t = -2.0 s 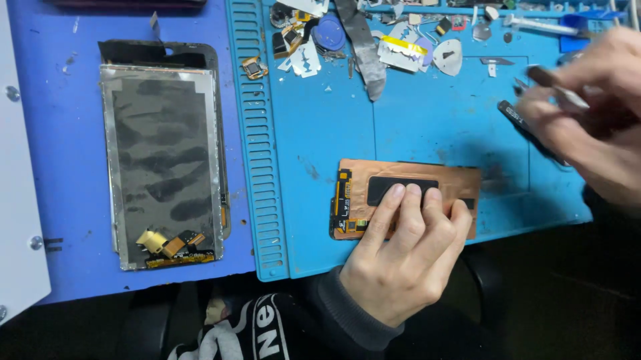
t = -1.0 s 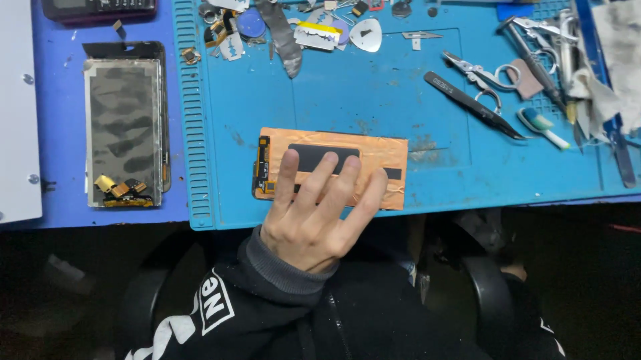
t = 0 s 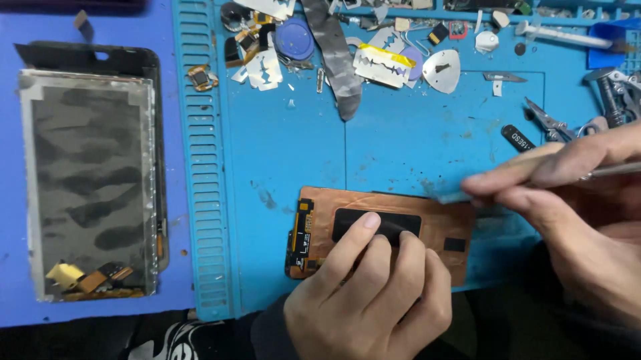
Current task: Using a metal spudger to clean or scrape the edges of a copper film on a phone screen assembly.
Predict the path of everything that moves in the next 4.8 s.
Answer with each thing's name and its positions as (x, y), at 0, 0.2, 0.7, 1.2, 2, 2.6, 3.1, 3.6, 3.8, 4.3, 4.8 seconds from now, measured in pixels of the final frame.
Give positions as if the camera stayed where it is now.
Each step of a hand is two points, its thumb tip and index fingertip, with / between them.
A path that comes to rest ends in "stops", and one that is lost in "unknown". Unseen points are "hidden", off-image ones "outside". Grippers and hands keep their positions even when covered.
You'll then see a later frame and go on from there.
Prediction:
copper-backed phone screen assembly: (381, 238) (382, 233) (379, 234) (392, 239) (392, 239) (392, 239) (411, 227) (410, 227) (410, 227) (410, 226) (407, 223)
metal spudger with blade tip: (591, 174) (578, 186) (632, 235) outside (477, 316) (578, 335) (634, 192) (606, 213) (592, 224) (587, 219) (582, 211)
left hand: (417, 248)/(429, 258) (401, 246)/(424, 250) (394, 244)/(416, 250) outside (466, 343)/(499, 323) (420, 322)/(448, 318) (443, 273)/(465, 244) (416, 230)/(441, 224) (419, 231)/(444, 216) (421, 219)/(438, 212) (415, 225)/(427, 221)
right hand: (523, 196)/(547, 172) (500, 192)/(515, 201) (605, 240)/(584, 239) outside (452, 326)/(451, 337) (552, 320)/(559, 315) outside/(586, 187) (534, 200)/(504, 186) (512, 201)/(529, 201) (508, 202)/(513, 198) (500, 191)/(494, 203)

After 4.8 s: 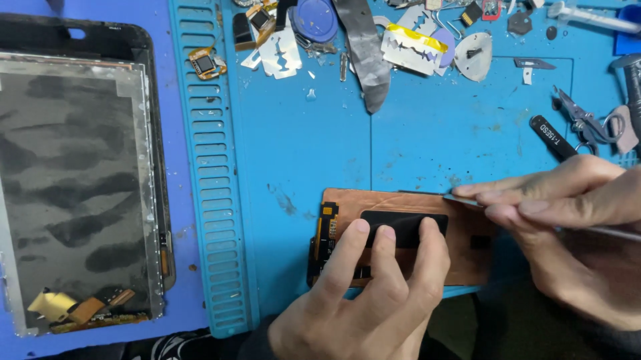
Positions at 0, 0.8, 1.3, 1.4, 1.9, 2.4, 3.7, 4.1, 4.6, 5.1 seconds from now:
metal spudger with blade tip: (591, 227) (591, 228) (583, 224) (590, 224) (616, 192) (621, 198) (624, 200) (591, 209) (613, 203) (629, 204)
left hand: (413, 246)/(426, 242) (421, 244)/(434, 234) (424, 249)/(435, 237) (421, 250)/(438, 235) (424, 256)/(445, 236) (431, 262)/(450, 246) (439, 260)/(450, 244) (441, 266)/(454, 243) (440, 264)/(453, 241) (434, 259)/(447, 243)
right hand: (502, 204)/(494, 216) (505, 217)/(516, 210) (487, 218)/(532, 200) (501, 225)/(538, 198) (530, 189)/(551, 220) (523, 210)/(571, 196) (517, 208)/(565, 203) (497, 216)/(540, 211) (512, 215)/(559, 203) (516, 209)/(565, 197)

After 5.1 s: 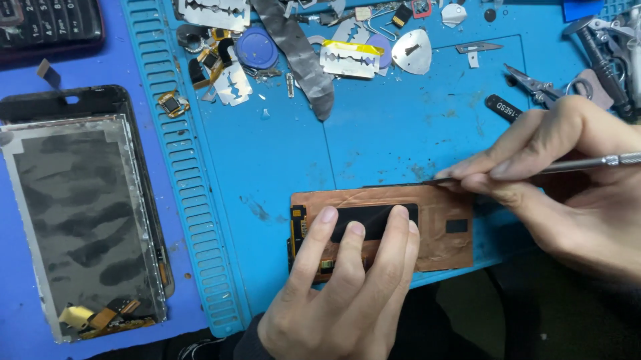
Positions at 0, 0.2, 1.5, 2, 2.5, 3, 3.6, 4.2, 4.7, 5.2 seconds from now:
copper-backed phone screen assembly: (382, 230) (380, 230) (372, 227) (371, 226) (372, 227) (369, 226) (371, 227) stops
metal spudger with blade tip: (571, 165) (539, 168) (521, 153) (527, 156) (506, 154) (495, 150) (496, 152) (503, 157) (495, 153) (506, 152)
left hand: (399, 239)/(408, 223) (401, 237)/(408, 223) (385, 230)/(398, 215) (381, 230)/(395, 216) (378, 232)/(397, 215) (378, 233)/(395, 216) (374, 230)/(394, 220) (373, 229)/(392, 219) (375, 232)/(391, 221) (379, 234)/(395, 219)
right hand: (474, 184)/(513, 167) (466, 195)/(491, 177) (437, 181)/(472, 160) (446, 175)/(487, 157) (429, 185)/(456, 170) (422, 183)/(450, 164) (417, 184)/(448, 167) (427, 184)/(459, 165) (418, 183)/(451, 169) (423, 181)/(460, 164)

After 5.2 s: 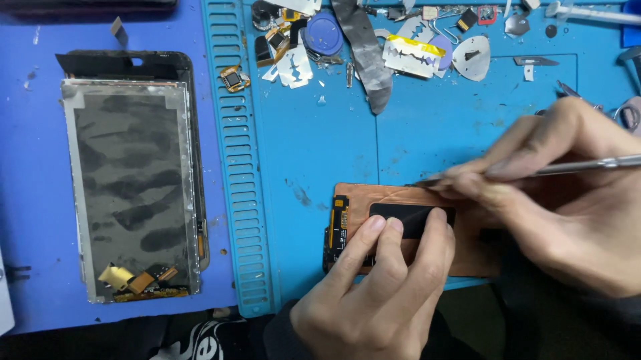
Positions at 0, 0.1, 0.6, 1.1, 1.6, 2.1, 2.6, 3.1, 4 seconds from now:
metal spudger with blade tip: (566, 167) (558, 168) (563, 157) (598, 160) (579, 172) (629, 164) (610, 179) (583, 165) (532, 154)
right hand: (468, 188)/(514, 174) (463, 193)/(502, 179) (471, 186)/(513, 174) (502, 183)/(546, 168) (487, 192)/(526, 181) (539, 185)/(524, 173) (508, 192)/(559, 175) (486, 184)/(532, 176) (448, 179)/(494, 169)

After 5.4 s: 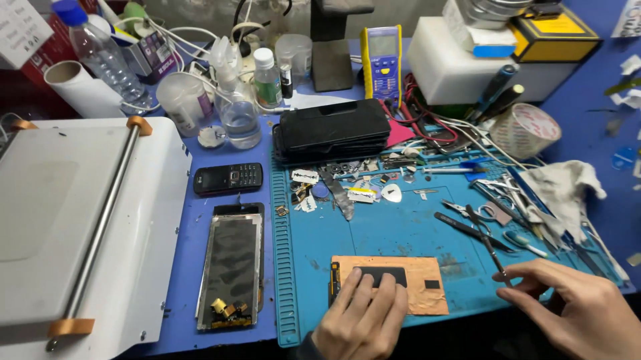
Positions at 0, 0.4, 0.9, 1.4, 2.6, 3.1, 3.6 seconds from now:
copper-backed phone screen assembly: (388, 285) (389, 284) (394, 283) (387, 271) hidden hidden (381, 278)
metal spudger with blade tip: (498, 265) (488, 259) (482, 242) stops
right hand: (509, 301)/(504, 279) (521, 281)/(518, 266) (532, 303)/(525, 290) (511, 261)/(517, 251) outside outside outside

